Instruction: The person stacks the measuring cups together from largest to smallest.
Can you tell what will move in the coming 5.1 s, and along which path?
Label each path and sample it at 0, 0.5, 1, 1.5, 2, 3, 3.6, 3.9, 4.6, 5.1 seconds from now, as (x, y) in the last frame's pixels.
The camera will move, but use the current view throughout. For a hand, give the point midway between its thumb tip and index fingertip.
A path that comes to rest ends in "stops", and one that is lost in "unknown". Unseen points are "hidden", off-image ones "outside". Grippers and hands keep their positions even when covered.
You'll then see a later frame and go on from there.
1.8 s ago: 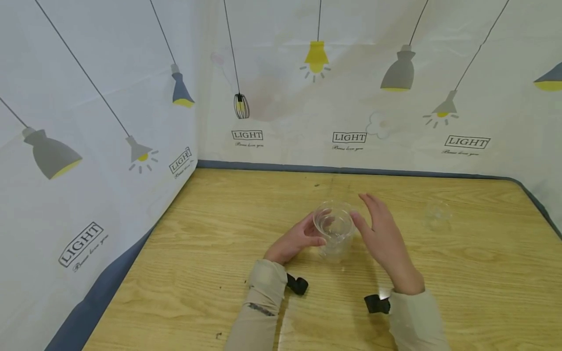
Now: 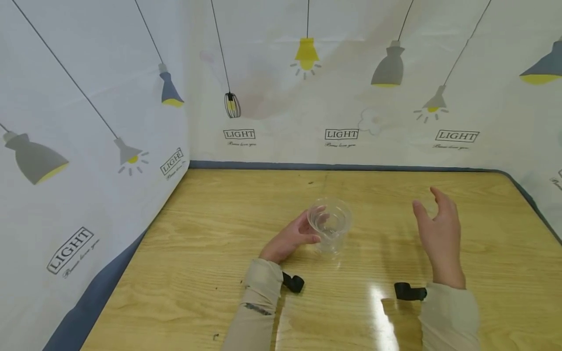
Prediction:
right hand: (419, 192) (426, 194) (425, 194) (433, 196) (450, 201) (438, 197) (432, 197) (435, 198) (426, 201) (427, 201)

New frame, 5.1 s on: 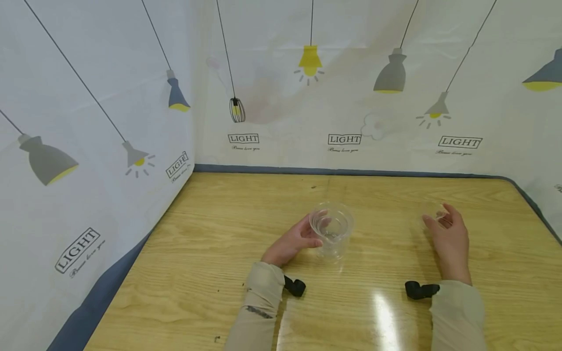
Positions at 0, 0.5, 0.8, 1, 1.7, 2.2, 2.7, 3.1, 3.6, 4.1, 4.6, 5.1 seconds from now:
small clear plastic measuring cup: (434, 215) (433, 214) (432, 214) (432, 214) (431, 214) (430, 215) (429, 215) (427, 215) (427, 214) (424, 212) stops

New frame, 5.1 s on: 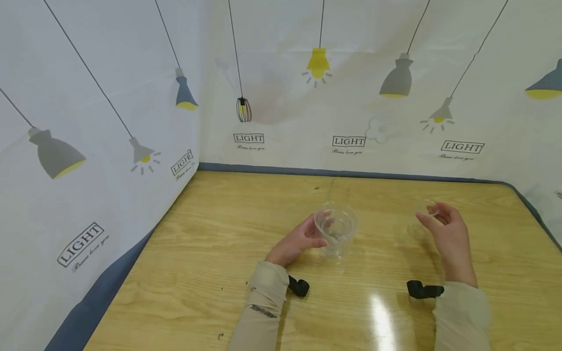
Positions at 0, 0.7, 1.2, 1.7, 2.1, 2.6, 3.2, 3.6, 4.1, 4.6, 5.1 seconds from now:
small clear plastic measuring cup: (426, 214) (425, 212) (425, 211) (426, 210) (424, 208) (420, 205) (412, 201) (410, 199) (411, 199) (403, 198) (392, 196)
right hand: (423, 204) (422, 203) (420, 204) (423, 201) (422, 199) (419, 196) (411, 193) (407, 192) (408, 193) (401, 191) (389, 191)

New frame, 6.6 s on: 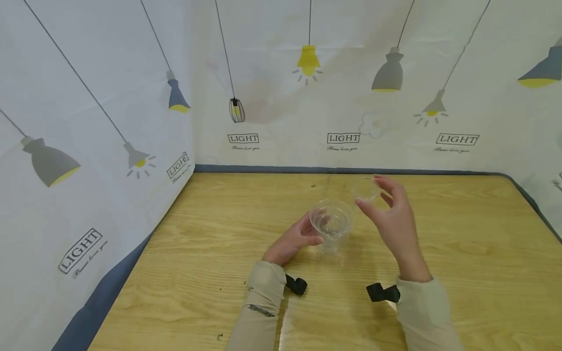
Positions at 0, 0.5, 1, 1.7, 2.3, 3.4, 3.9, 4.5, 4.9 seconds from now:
small clear plastic measuring cup: (366, 192) (356, 195) (347, 198) (338, 202) (334, 207) (331, 212) stops
right hand: (363, 187) (353, 190) (344, 195) (334, 199) (333, 203) (330, 207) (328, 208) unknown

